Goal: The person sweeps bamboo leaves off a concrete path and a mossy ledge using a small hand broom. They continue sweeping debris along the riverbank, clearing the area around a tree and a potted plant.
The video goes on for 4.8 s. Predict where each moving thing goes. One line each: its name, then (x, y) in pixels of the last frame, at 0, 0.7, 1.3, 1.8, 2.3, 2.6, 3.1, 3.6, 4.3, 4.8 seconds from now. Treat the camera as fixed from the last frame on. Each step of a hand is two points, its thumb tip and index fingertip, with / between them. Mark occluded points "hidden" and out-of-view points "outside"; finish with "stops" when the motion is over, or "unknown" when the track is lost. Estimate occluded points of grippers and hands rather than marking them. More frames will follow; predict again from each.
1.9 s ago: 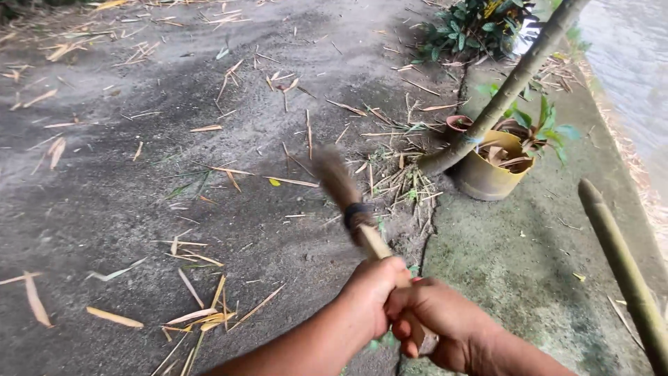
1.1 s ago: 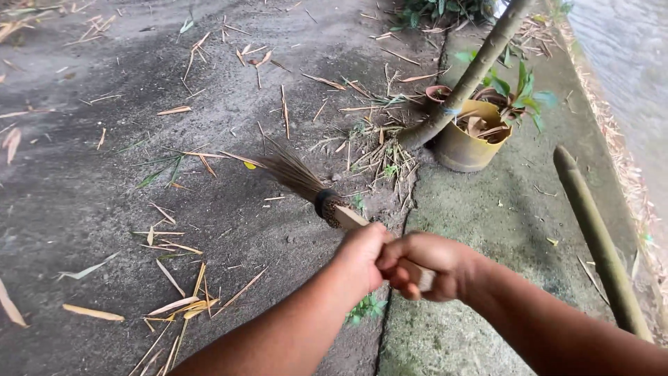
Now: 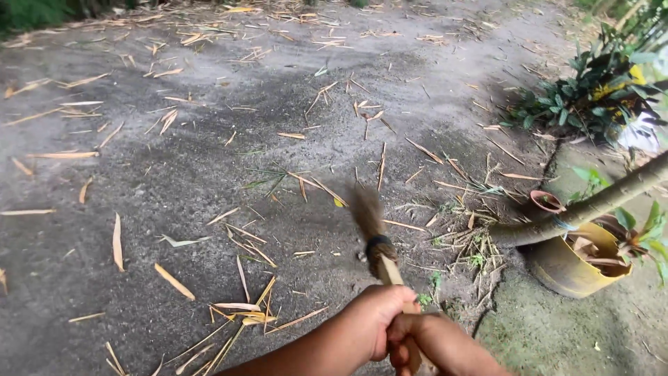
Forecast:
stick hand broom with wooden handle: (380, 249) (404, 266) (511, 251) (375, 222) (459, 224) (501, 235) (492, 228) (465, 237) (400, 203) (487, 221)
small yellow leaf: (338, 203) (338, 203) (338, 203) (319, 193) (296, 201) stops
thin dry bamboo leaf: (404, 225) (404, 225) (404, 225) (404, 225) (404, 225) (404, 225) (404, 225) (404, 225) (325, 206) (332, 212)
long pale bamboo leaf: (328, 190) (328, 190) (328, 190) (293, 188) (264, 194) stops
left hand: (412, 292)/(415, 301) (440, 315)/(445, 326) (529, 290)/(526, 301) (416, 256)/(419, 262) (491, 266)/(496, 277) (538, 284)/(542, 293) (516, 255)/(521, 262) (504, 294)/(508, 305) (443, 247)/(445, 252) (509, 255)/(502, 258)
right hand: (388, 328)/(397, 338) (442, 365)/(443, 365) (509, 305)/(515, 306) (417, 277)/(423, 276) (485, 293)/(490, 297) (535, 307)/(543, 312) (510, 269)/(521, 272) (501, 327)/(502, 334) (434, 270)/(443, 273) (484, 253)/(489, 255)

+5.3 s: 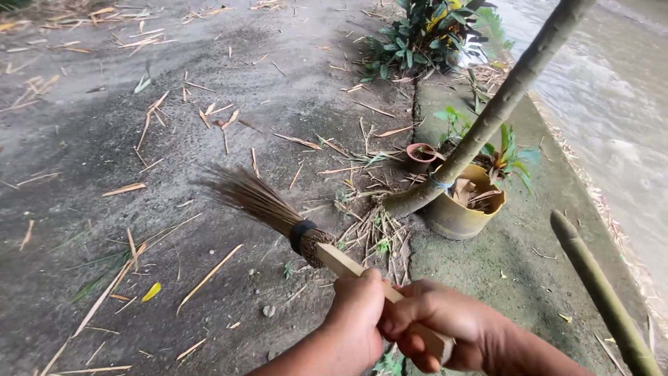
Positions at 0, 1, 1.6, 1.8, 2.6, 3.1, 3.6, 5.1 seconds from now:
stick hand broom with wooden handle: (306, 238) (363, 190) (353, 197) (330, 188) (322, 194) (363, 215) (325, 167) (303, 226)
green bamboo leaf sprig: (371, 159) (371, 159) (371, 159) (371, 159) (371, 159) (371, 159) (371, 159) (233, 168)
left hand: (378, 274)/(386, 280) (408, 232)/(404, 239) (303, 205)/(297, 207) (303, 201)/(303, 205) (324, 200)/(320, 208) (351, 209)/(344, 220) (355, 198)/(368, 206) (336, 256)/(338, 261)
right hand: (386, 326)/(392, 328) (422, 281)/(420, 283) (383, 221)/(383, 226) (397, 218)/(394, 222) (383, 238)/(377, 221) (361, 246)/(366, 246) (355, 216)/(346, 195) (330, 257)/(326, 254)

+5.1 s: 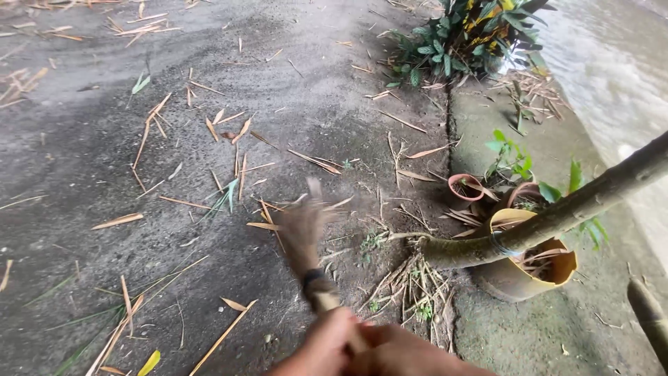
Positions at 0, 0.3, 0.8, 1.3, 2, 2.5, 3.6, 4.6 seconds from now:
stick hand broom with wooden handle: (316, 284) (250, 260) (338, 237) (261, 218) (332, 220) (366, 210) (329, 183) (371, 197)
green bamboo leaf sprig: (224, 195) (176, 185) stops
left hand: (354, 316)/(355, 319) (313, 277)/(319, 279) (375, 261)/(381, 261) (316, 237)/(326, 237) (371, 243)/(380, 241) (397, 244)/(408, 247) (391, 213)/(403, 208) (413, 222)/(424, 224)
right hand: (364, 362)/(352, 341) (342, 348)/(311, 307) (354, 293)/(355, 279) (318, 288)/(303, 258) (368, 271)/(361, 255) (409, 292)/(388, 266) (391, 227)/(370, 213) (424, 240)/(400, 232)

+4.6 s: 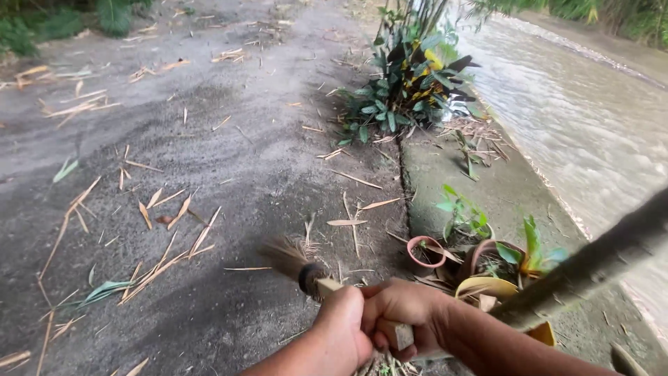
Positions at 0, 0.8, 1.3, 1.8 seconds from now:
stick hand broom with wooden handle: (312, 278) (317, 254) (311, 210) (358, 234)
left hand: (363, 296)/(376, 295) (351, 282)/(363, 286) (353, 252)/(365, 250) (386, 264)/(399, 270)
right hand: (366, 331)/(344, 318) (324, 291)/(323, 291) (343, 274)/(340, 248) (366, 265)/(364, 264)

